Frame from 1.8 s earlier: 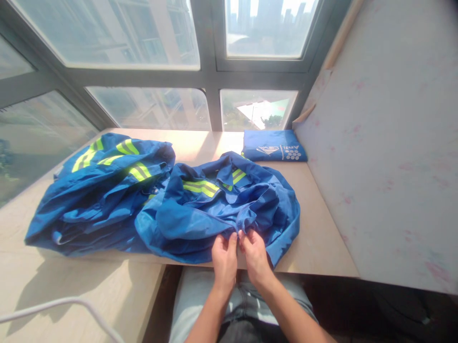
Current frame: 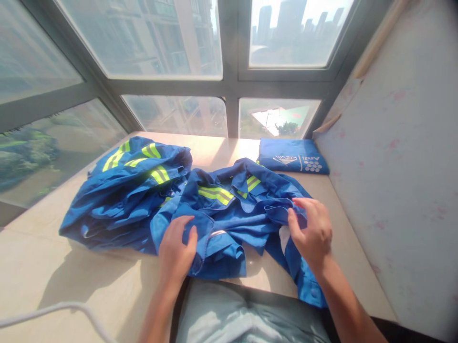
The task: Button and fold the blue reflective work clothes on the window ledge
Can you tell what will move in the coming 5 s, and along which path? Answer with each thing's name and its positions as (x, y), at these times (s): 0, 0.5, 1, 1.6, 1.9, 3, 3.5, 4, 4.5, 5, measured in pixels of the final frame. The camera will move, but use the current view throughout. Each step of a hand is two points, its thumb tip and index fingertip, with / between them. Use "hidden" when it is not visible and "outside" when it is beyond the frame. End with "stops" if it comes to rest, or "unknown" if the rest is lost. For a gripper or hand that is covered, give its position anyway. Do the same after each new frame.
blue work jacket with reflective stripes: (236, 217) (241, 219) (240, 222) (241, 215) (243, 223) hidden hidden (133, 179) stops
blue work jacket with reflective stripes and white logo: (292, 156) (292, 156) (292, 156) (292, 156) (292, 156) (292, 156) (292, 156) (292, 156) (292, 153) (287, 166)
left hand: (195, 228)/(196, 218) (229, 204)/(228, 198) (231, 198)/(230, 197) (168, 199)/(165, 196) (169, 225)/(167, 224) unknown
right hand: (288, 210)/(288, 202) (236, 191)/(234, 193) (235, 193)/(234, 198) (293, 144)/(290, 150) (316, 179)/(313, 182) (288, 216)/(281, 209) (295, 230)/(289, 224) (295, 206)/(291, 201) (283, 151)/(287, 146) (282, 168)/(283, 165)

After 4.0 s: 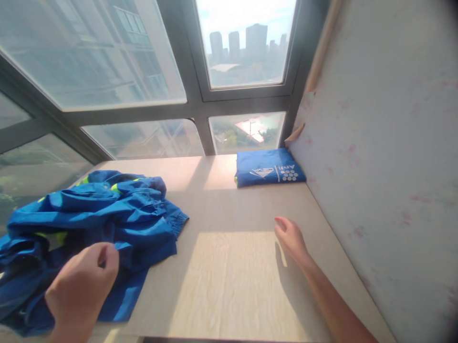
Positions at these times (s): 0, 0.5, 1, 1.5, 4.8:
blue work jacket with reflective stripes and white logo: (269, 168) (270, 171) (267, 185) (265, 240) (156, 248)
right hand: (279, 225)/(275, 220) (261, 166)/(265, 160) (262, 184)/(262, 180) (265, 230)/(266, 234) (198, 229)/(200, 212)

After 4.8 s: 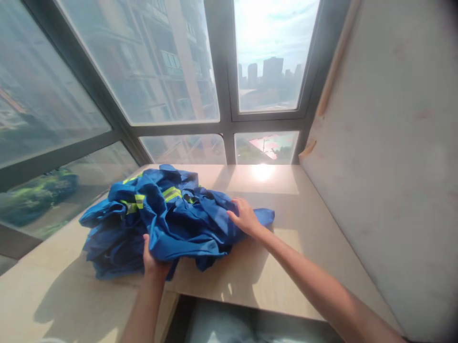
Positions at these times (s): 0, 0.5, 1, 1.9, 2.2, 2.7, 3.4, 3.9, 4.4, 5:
blue work jacket with reflective stripes and white logo: (197, 221) (202, 221) (259, 215) (260, 219) (262, 214) (253, 221) (259, 241) (256, 246) (255, 245) (255, 236)
right hand: (227, 212)/(229, 200) (239, 212)/(236, 214) (323, 186)/(319, 190) (264, 250)/(259, 239) (273, 229)/(264, 224) (290, 192)/(287, 191) (281, 237)/(276, 238) (276, 229)/(281, 236) (247, 204)/(246, 204) (260, 190)/(259, 190)

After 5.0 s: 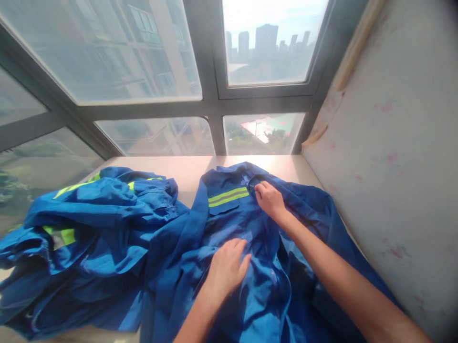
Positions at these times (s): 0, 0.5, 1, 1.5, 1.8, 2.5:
blue work jacket with reflective stripes and white logo: (252, 252) (253, 241) (254, 245) (259, 250) (259, 252) (261, 271)
left hand: (248, 253)/(249, 242) (243, 193)/(246, 188) (245, 190)/(248, 187) (244, 189)/(247, 186) (238, 188)/(241, 186) (275, 270)/(281, 263)
right hand: (257, 192)/(255, 192) (249, 191)/(249, 190) (249, 190)/(247, 190) (265, 245)/(266, 248) (286, 273)/(291, 279) (285, 263)/(280, 263)

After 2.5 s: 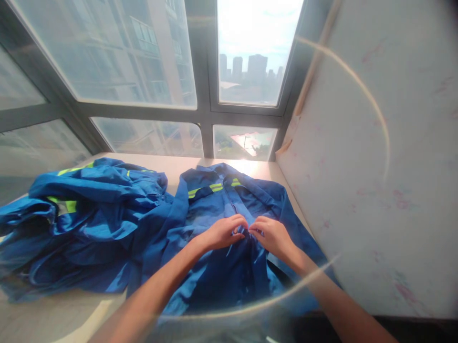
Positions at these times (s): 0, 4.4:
blue work jacket with reflective stripes and white logo: (233, 238) (77, 192)
left hand: (243, 237)/(248, 232) (78, 184)/(64, 180)
right hand: (250, 231)/(247, 233) (264, 233)/(260, 223)

